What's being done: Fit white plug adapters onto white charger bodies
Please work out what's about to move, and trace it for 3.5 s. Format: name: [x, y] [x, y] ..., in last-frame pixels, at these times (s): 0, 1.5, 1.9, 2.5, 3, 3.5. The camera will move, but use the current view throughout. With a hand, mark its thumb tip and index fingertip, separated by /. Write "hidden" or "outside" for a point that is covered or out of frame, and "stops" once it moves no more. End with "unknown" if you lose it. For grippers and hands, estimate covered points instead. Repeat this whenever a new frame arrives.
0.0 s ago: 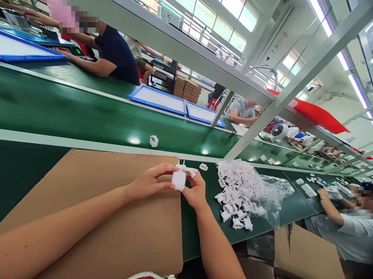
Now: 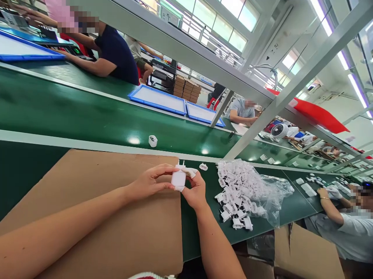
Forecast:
white charger body: [179, 180] [157, 142] stops
white plug adapter: [181, 167] [158, 136] stops
white charger body: [153, 141] [153, 141] [116, 136] [166, 184] stops
white plug adapter: hidden [193, 171] [188, 173] [178, 179] [172, 182] [173, 181]
left hand: [174, 185]/[180, 171] [152, 138]/[139, 123] [137, 139]/[122, 136] [174, 188]/[166, 186] [172, 188]/[164, 189] [171, 189]/[165, 189]
right hand: [173, 185]/[179, 169] [192, 167]/[188, 172] [186, 174]/[185, 168] [177, 178]/[178, 174] [177, 185]/[168, 180] [176, 186]/[169, 179]

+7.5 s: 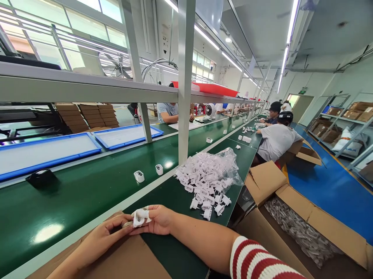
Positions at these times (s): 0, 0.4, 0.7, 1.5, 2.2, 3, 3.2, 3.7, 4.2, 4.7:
white charger body: [139, 177] [139, 177] [139, 177] [101, 199] outside outside outside outside outside hidden
white plug adapter: [140, 218] [142, 215] [148, 215] [148, 220] outside outside outside outside outside hidden
white charger body: [159, 170] [159, 170] [159, 170] [159, 170] [159, 170] [159, 170] [159, 170] [159, 170] [159, 170] outside
left hand: [133, 223]/[130, 234] [127, 214]/[137, 217] [128, 212]/[130, 217] [116, 190]/[104, 194] [132, 265]/[125, 254] [129, 265]/[127, 263] [129, 265]/[127, 263] [101, 260]/[96, 256] outside outside
right hand: [131, 216]/[134, 216] [132, 210]/[137, 211] [129, 222]/[141, 209] [139, 215]/[140, 208] [132, 247]/[120, 243] [139, 249]/[115, 264] [140, 248]/[114, 263] [165, 235]/[161, 222] [188, 213]/[191, 208] [139, 229]/[137, 224]

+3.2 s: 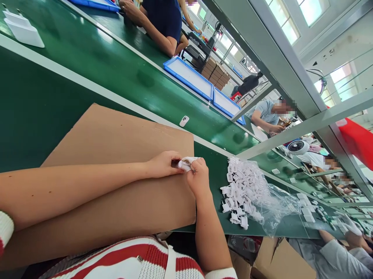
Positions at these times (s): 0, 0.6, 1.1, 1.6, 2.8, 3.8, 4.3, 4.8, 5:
white charger body: [181, 164] [192, 161] [164, 101] [83, 51] stops
white plug adapter: [186, 165] [194, 156] [165, 96] [81, 40] stops
white charger body: [184, 121] [184, 121] [184, 121] [162, 96] [177, 161] [169, 160] [181, 167] [187, 112] [188, 111]
white plug adapter: hidden hidden hidden [204, 157] [189, 157] [172, 159] [188, 167] [188, 107] [188, 107]
left hand: [187, 170]/[182, 167] [185, 153]/[180, 148] [162, 105]/[156, 99] [164, 109]/[156, 97] [180, 169]/[178, 165] [179, 168]/[172, 167] [181, 169]/[176, 165] [176, 114]/[172, 110] [180, 112]/[173, 101]
right hand: [191, 170]/[181, 160] [204, 182]/[207, 173] [215, 189]/[219, 190] [199, 161]/[199, 157] [191, 161]/[188, 156] [185, 166]/[178, 167] [187, 162]/[189, 152] [216, 172]/[217, 165] [214, 165]/[217, 158]

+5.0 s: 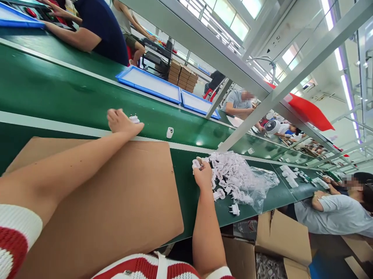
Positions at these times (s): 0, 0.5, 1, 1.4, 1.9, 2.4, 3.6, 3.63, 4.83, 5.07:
white charger body: [170, 133] [167, 132] [153, 179] [146, 178] [151, 177] [159, 179] [135, 125] stops
white plug adapter: [196, 164] [191, 161] [173, 169] [165, 174] [163, 172] [163, 172] [136, 119] stops
white charger body: hidden [210, 144] [210, 144] [210, 144] [210, 144] [210, 144] [180, 135] [180, 135] [156, 178] [155, 179]
white plug adapter: hidden hidden hidden hidden hidden hidden [189, 161] [188, 162] [164, 176] [163, 175]
left hand: [144, 123]/[132, 113] [169, 135]/[168, 131] [162, 182]/[160, 172] [162, 181]/[157, 178] [161, 181]/[156, 179] [162, 182]/[161, 178] [180, 139]/[180, 132] [180, 138]/[180, 133] [165, 182]/[157, 181] [165, 182]/[157, 181]
right hand: [194, 165]/[195, 158] [188, 161]/[190, 158] [168, 170]/[171, 166] [168, 175]/[158, 169] [167, 178]/[160, 177] [165, 173]/[166, 162] [188, 160]/[189, 155] [189, 160]/[189, 155] [169, 180]/[161, 177] [168, 180]/[162, 178]

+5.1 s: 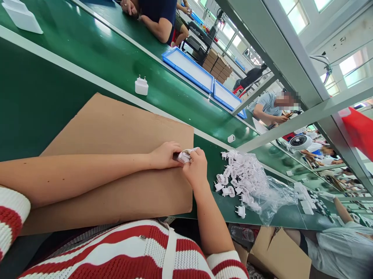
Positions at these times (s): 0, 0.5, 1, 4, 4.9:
white charger body: [180, 157] [182, 156] hidden [147, 87] [147, 87]
white plug adapter: [185, 157] [186, 153] hidden [148, 81] [148, 81]
white charger body: [231, 139] [231, 139] [231, 139] [186, 157] [178, 155]
white plug adapter: hidden hidden hidden [205, 152] [183, 156]
right hand: [188, 163]/[183, 160] [187, 161]/[183, 157] [192, 157]/[199, 144] [201, 149]/[203, 150] [183, 156]/[180, 151]

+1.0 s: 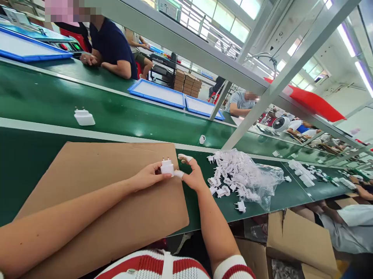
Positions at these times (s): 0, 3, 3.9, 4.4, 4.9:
white charger body: [202, 139] [167, 172] [158, 173] stops
white plug adapter: hidden [187, 161] [166, 173] stops
right hand: [173, 170]/[178, 156] [182, 160]/[185, 160] [165, 172]/[162, 168] [166, 172]/[163, 168] [169, 174]/[165, 169]

